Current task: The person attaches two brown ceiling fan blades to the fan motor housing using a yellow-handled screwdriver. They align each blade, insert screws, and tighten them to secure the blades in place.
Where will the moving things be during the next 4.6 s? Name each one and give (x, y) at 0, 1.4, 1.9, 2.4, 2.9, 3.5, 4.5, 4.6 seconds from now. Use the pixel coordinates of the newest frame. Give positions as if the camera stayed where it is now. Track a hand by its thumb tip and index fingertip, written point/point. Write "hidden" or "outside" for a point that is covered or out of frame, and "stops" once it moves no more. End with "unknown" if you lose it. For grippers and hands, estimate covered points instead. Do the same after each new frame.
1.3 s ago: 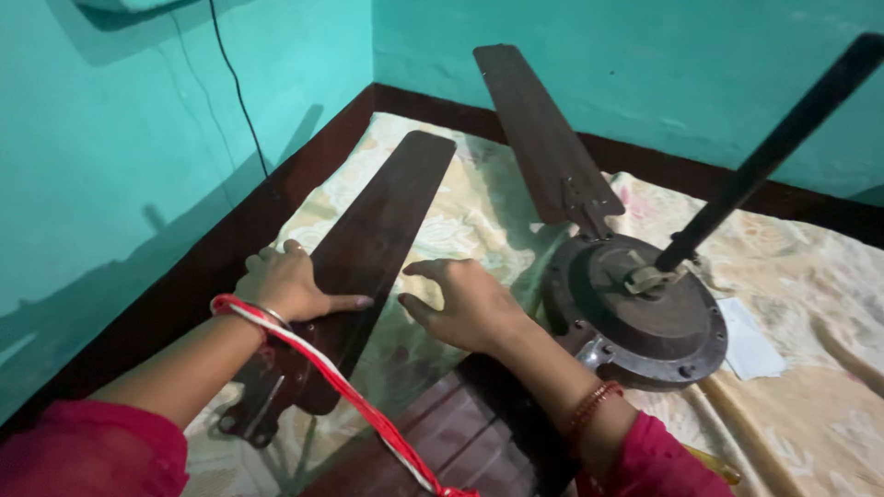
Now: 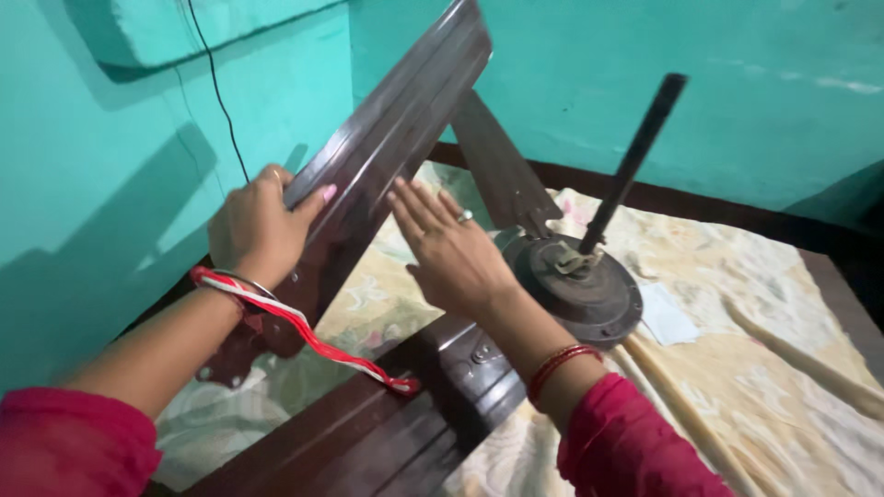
brown fan blade: (370, 166) (802, 272) (741, 332) (762, 359) (769, 359) (767, 346) (762, 339) (762, 339)
left hand: (331, 192)/(289, 193) (855, 330)/(834, 209) (747, 367)/(712, 383) (707, 329)/(721, 336) (688, 323)/(698, 343) (700, 346)/(693, 350) (663, 391)/(647, 373) (661, 390)/(646, 372)
right hand: (412, 269)/(398, 194) (795, 318)/outside (786, 359)/(800, 262) (799, 353)/(761, 278) (760, 328)/(751, 291) (746, 359)/(728, 272) (453, 276)/(445, 278) (458, 280)/(449, 281)

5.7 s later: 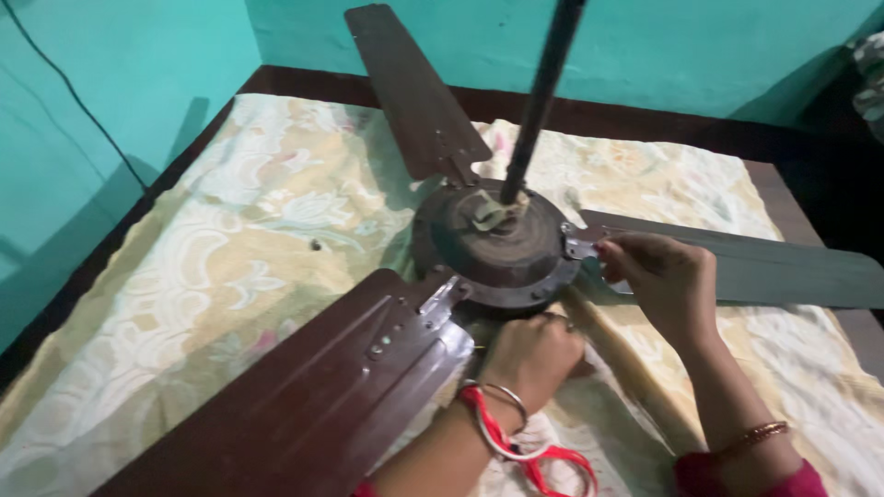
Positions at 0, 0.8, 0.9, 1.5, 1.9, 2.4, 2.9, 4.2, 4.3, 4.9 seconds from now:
yellow-handled screwdriver: hidden (565, 357) (563, 357) (621, 360) (628, 201) (571, 100) (584, 98) (597, 85) stops
left hand: (567, 352)/(564, 351) (590, 381)/(580, 355) (571, 373)/(566, 354) (605, 374)/(656, 330) (667, 210)/(637, 173) (597, 99)/outside (592, 116)/outside (583, 118)/outside (589, 115)/outside (590, 118)/outside
right hand: (607, 248)/(605, 239) (640, 245)/(645, 226) (641, 246)/(645, 229) (634, 255)/(639, 236) (628, 262)/(629, 242) (622, 248)/(628, 233) (581, 224)/(580, 214) (593, 237)/(585, 219) stops

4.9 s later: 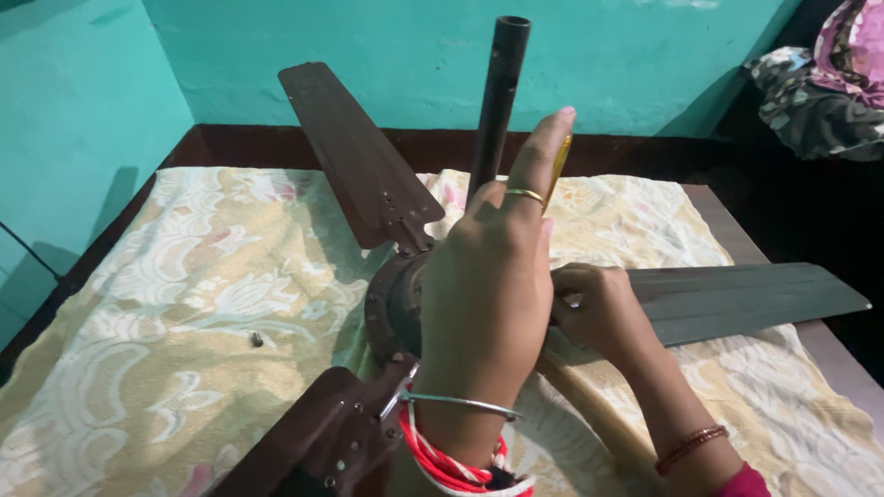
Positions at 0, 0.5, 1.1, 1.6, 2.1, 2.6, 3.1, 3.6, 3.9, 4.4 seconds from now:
brown fan blade: (693, 302) (693, 302) (703, 301) (703, 297) (719, 327) (729, 334) stops
yellow-handled screwdriver: (551, 186) (533, 209) (540, 280) (543, 275) (541, 274) (539, 273) (530, 257) (554, 231) (557, 199) (560, 154)
left hand: (544, 213)/(556, 102) (543, 247)/(512, 163) (542, 281)/(538, 277) (538, 281)/(534, 280) (537, 280)/(534, 276) (536, 279)/(535, 272) (546, 259)/(520, 264) (587, 229)/(529, 245) (594, 197)/(542, 187) (589, 156)/(549, 137)
right hand: (557, 302)/(544, 283) (556, 303)/(549, 276) (547, 307)/(549, 254) (658, 341)/(597, 300) (649, 376)/(599, 317) (540, 292)/(535, 266) (540, 293)/(534, 275) (541, 296)/(536, 282) (539, 295)/(535, 281) (533, 294)/(529, 284)

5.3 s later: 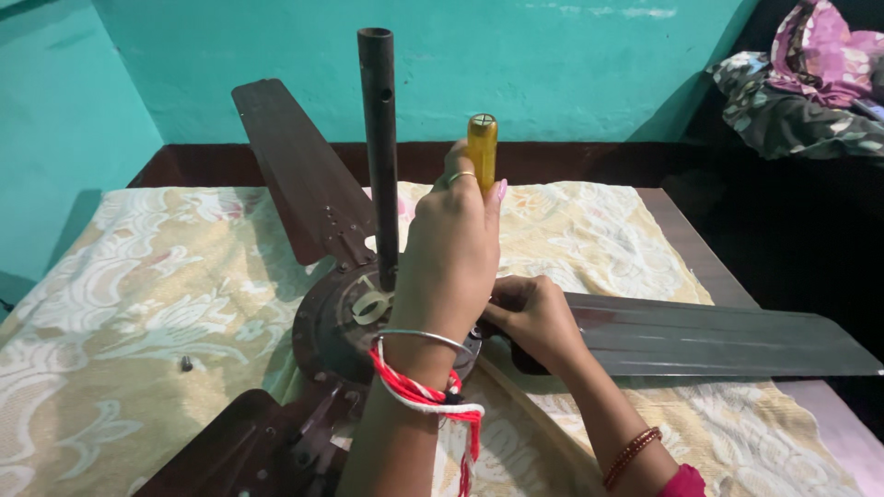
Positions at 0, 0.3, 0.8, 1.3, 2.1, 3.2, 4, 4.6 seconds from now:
yellow-handled screwdriver: (481, 177) (494, 175) (502, 172) (503, 177) (494, 177) (483, 176) (517, 172) (505, 172)
left hand: (502, 180)/(465, 141) (503, 190)/(446, 120) (503, 197)/(459, 111) (517, 195)/(489, 142) (510, 187)/(491, 91) (502, 184)/(475, 90) (515, 193)/(519, 99) (499, 191)/(499, 97)
right hand: (480, 306)/(481, 295) (479, 307)/(482, 295) (483, 310)/(488, 304) (480, 307)/(481, 294) (478, 307)/(481, 294) (479, 306)/(479, 290) (483, 311)/(497, 306) (483, 312)/(493, 306)

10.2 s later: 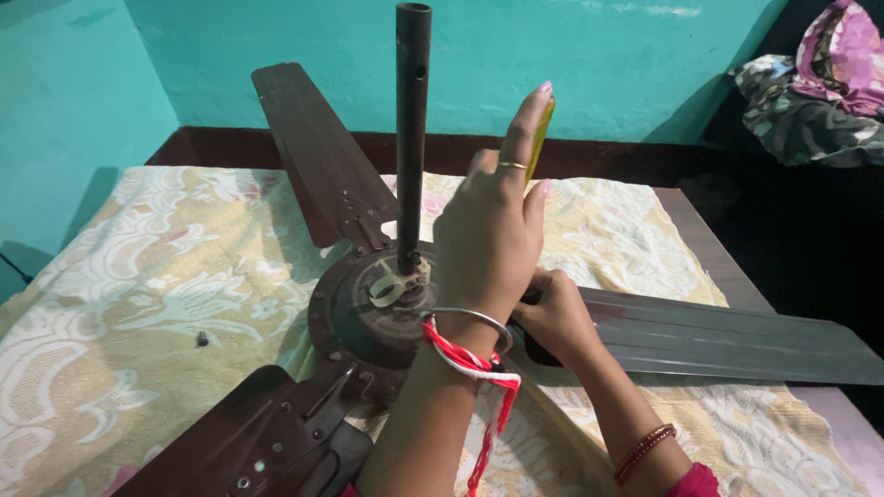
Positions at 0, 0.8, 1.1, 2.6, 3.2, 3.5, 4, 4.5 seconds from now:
left hand: (542, 182)/(538, 87) (530, 180)/(527, 85) (531, 181)/(520, 86) (535, 175)/(521, 81) (545, 179)/(535, 87) (535, 179)/(535, 83) (534, 178)/(532, 83) (547, 179)/(539, 93)

